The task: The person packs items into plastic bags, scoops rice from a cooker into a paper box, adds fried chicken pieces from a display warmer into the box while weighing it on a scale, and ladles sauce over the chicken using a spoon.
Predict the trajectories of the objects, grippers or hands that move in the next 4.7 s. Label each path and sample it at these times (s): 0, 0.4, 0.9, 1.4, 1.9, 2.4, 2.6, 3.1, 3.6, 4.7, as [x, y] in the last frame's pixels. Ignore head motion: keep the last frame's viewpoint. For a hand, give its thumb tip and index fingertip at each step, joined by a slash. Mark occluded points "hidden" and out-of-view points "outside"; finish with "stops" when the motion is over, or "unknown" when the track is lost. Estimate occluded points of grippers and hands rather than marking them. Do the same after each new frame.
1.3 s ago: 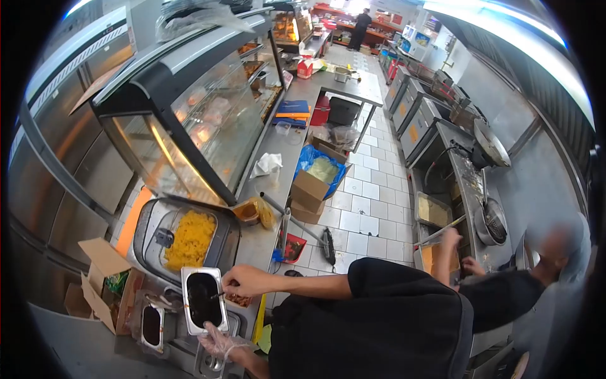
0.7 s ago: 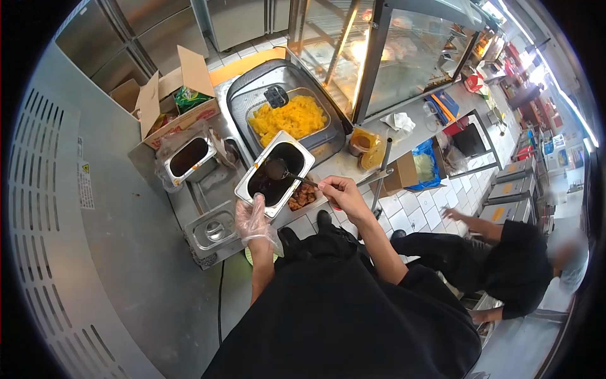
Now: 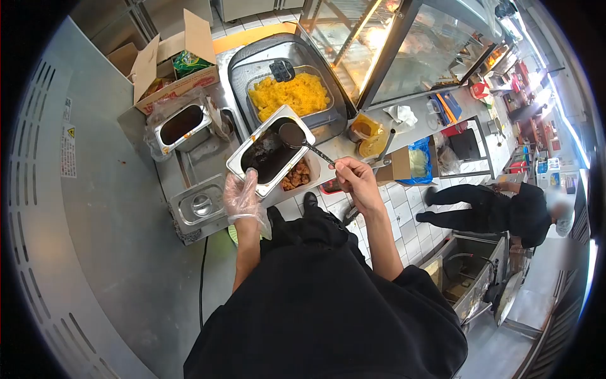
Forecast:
steel pan of dark sauce: [271, 152] [266, 152] [244, 145] [241, 146] [244, 150] stops
small black sauce ladle: [307, 145] [306, 148] [320, 157] [307, 179] [308, 179] [311, 178] [312, 178] [313, 179] [312, 174] [317, 170]
left hand: [252, 171]/[248, 170] [248, 172]/[243, 169] [228, 169]/[228, 181] [222, 171]/[219, 188] [225, 173]/[221, 191] stops
right hand: [339, 165]/[332, 168] [337, 165]/[331, 170] [347, 173]/[342, 176] [326, 181]/[326, 180] [329, 181]/[329, 180] [332, 180]/[332, 181] [332, 181]/[333, 182] [332, 183]/[336, 185] [334, 180]/[338, 181] [345, 189]/[347, 186]

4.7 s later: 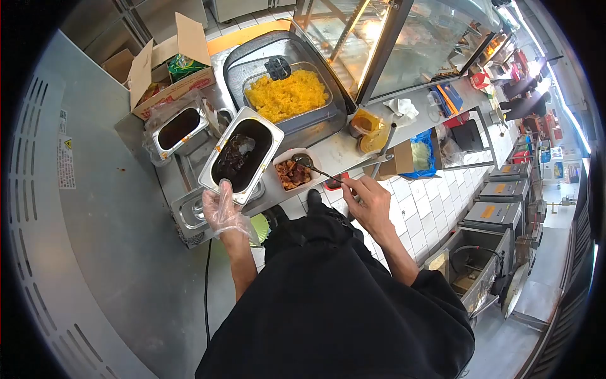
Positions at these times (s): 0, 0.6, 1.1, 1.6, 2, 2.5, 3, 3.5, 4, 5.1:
steel pan of dark sauce: [241, 154] [239, 157] [242, 157] [243, 160] [243, 160] [245, 159] [252, 159] [208, 145] [187, 163] [191, 165]
small black sauce ladle: [316, 170] [309, 175] [312, 172] [314, 172] [313, 172] [316, 169] [290, 161] [237, 145] [209, 163] hidden
left hand: [224, 181]/[221, 195] [222, 183]/[221, 198] [225, 183]/[222, 197] [225, 185]/[223, 200] [227, 186]/[224, 198] [228, 185]/[226, 199] [232, 182]/[229, 186] [184, 162]/[175, 170] [165, 173]/[163, 169] [156, 198]/[149, 195]
right hand: [346, 188]/[348, 184] [332, 188]/[334, 187] [340, 188]/[342, 185] [342, 187]/[344, 185] [338, 183]/[334, 188] [337, 184]/[333, 189] [331, 164]/[328, 168] [298, 161]/[296, 144] [341, 186]/[339, 184] [320, 162]/[316, 151]

